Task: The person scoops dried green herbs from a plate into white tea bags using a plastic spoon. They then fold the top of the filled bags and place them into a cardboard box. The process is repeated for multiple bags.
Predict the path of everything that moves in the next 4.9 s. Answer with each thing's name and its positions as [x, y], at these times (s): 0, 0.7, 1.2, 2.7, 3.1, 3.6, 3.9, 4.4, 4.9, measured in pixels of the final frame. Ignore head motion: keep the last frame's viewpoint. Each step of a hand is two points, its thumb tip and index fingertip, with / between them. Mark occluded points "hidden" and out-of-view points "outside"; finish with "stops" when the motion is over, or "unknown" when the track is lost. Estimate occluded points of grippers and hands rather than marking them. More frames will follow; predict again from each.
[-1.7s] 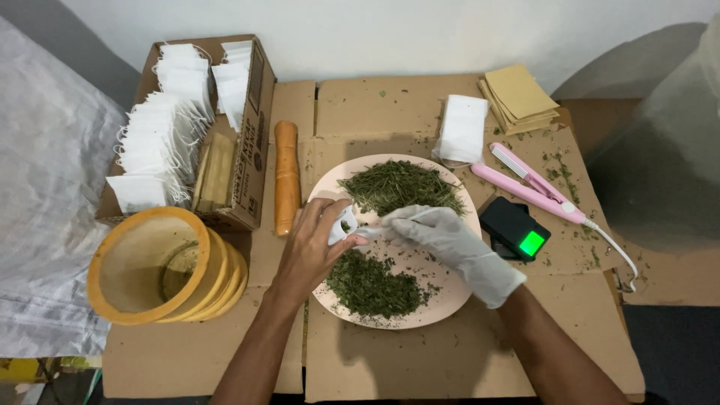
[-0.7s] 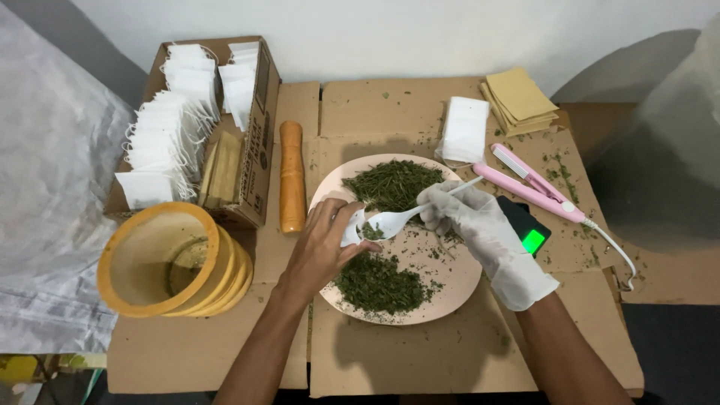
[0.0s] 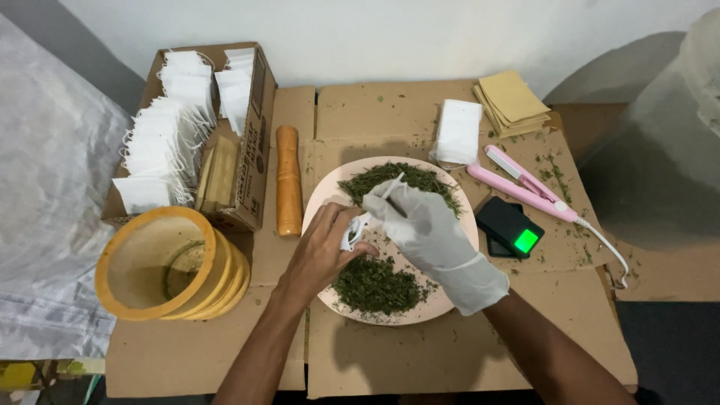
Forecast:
white plastic spoon: [380, 199] [416, 242] [427, 265] stops
white tea bag: [353, 233] [349, 234] [354, 239] [400, 224] [398, 226] [399, 209] [404, 211] stops
left hand: [372, 243]/[362, 211] [372, 241]/[359, 212] [383, 255]/[357, 212] [367, 202]/[377, 208] [369, 204]/[375, 212] [374, 214]/[379, 206] [379, 214]/[381, 211] [373, 215]/[376, 215] [376, 209]/[372, 232]
right hand: [373, 214]/[372, 203] [422, 251]/[418, 242] [437, 258]/[443, 233] [415, 212]/[413, 208] [407, 215]/[408, 210] [399, 231]/[407, 213] [407, 232]/[402, 221] [389, 242]/[395, 228] [394, 232]/[401, 216]

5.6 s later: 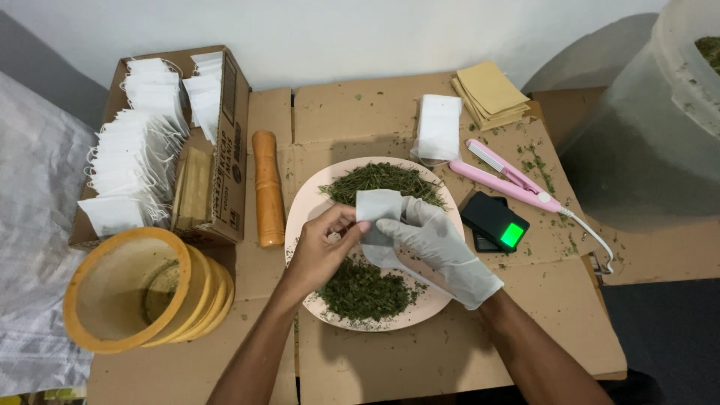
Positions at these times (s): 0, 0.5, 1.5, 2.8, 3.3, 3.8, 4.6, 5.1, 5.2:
white tea bag: [378, 217] [387, 204] [375, 214] [381, 217] [384, 215] [385, 214] [378, 212] stops
left hand: [366, 226]/[366, 219] [347, 212]/[353, 189] [364, 225]/[362, 224] [364, 223]/[362, 210] [365, 224]/[367, 220] [366, 224]/[368, 222] [362, 226]/[366, 225] stops
right hand: [380, 230]/[385, 219] [378, 227]/[381, 213] [371, 228]/[378, 220] [372, 241]/[380, 226] [371, 241]/[376, 229] [377, 236]/[374, 231] [380, 222]/[385, 214] stops

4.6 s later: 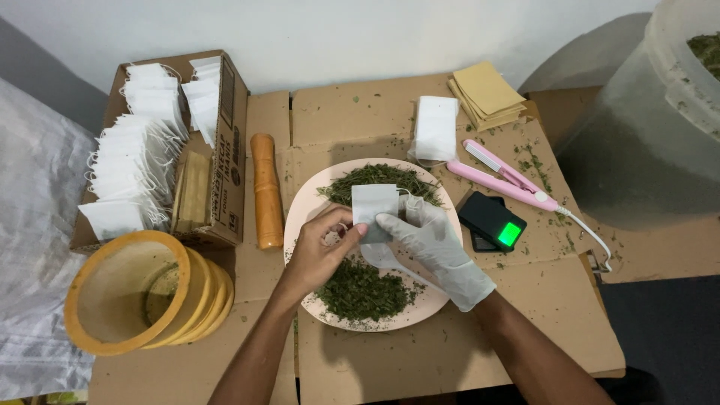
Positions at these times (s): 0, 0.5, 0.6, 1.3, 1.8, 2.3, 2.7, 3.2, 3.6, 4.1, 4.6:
left hand: [359, 226]/[362, 224] [360, 224]/[360, 220] [359, 224]/[359, 220] [361, 225]/[361, 228] [366, 231]/[364, 214] [365, 231]/[354, 194] [360, 228]/[352, 186] [368, 233]/[355, 187] [358, 226]/[350, 188] [361, 229]/[350, 193] [350, 222]/[351, 201]
right hand: [377, 222]/[381, 213] [377, 223]/[382, 212] [377, 224]/[383, 213] [378, 226]/[380, 219] [382, 213]/[386, 208] [376, 231]/[380, 220] [379, 226]/[381, 216] [380, 224]/[383, 217] [377, 226]/[382, 218] [365, 238]/[372, 230] [369, 227]/[377, 217]

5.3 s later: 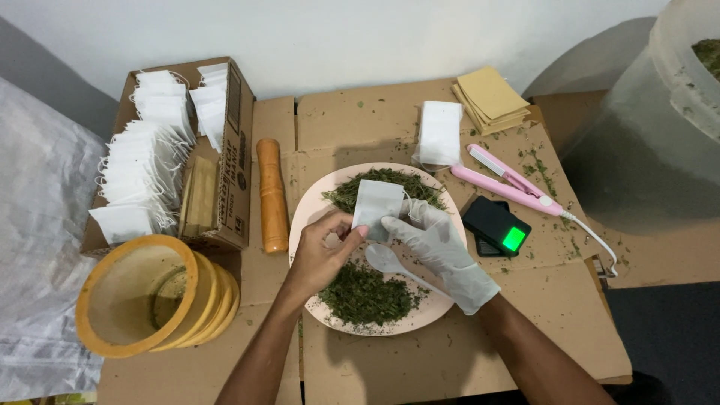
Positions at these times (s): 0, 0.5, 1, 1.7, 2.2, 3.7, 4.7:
white tea bag: [377, 209] [378, 213] [377, 211] [379, 212] [373, 218] [372, 231] [429, 200]
right hand: [381, 227]/[385, 216] [378, 226]/[382, 216] [379, 228]/[383, 219] [380, 229]/[385, 217] [374, 237]/[380, 226] [384, 228]/[385, 226] [441, 200]/[451, 180]

